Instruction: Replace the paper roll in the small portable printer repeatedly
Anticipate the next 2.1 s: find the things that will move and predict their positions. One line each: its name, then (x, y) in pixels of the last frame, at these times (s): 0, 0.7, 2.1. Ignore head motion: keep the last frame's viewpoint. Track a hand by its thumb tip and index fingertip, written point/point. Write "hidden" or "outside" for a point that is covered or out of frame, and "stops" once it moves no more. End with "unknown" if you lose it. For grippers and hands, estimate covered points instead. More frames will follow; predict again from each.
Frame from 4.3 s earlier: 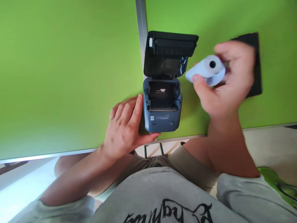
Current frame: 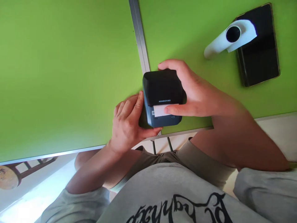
portable printer's black hinged lid: (162, 87) (165, 63) (165, 63)
right hand: (161, 111)/(154, 70) (172, 65)/(174, 61) unknown

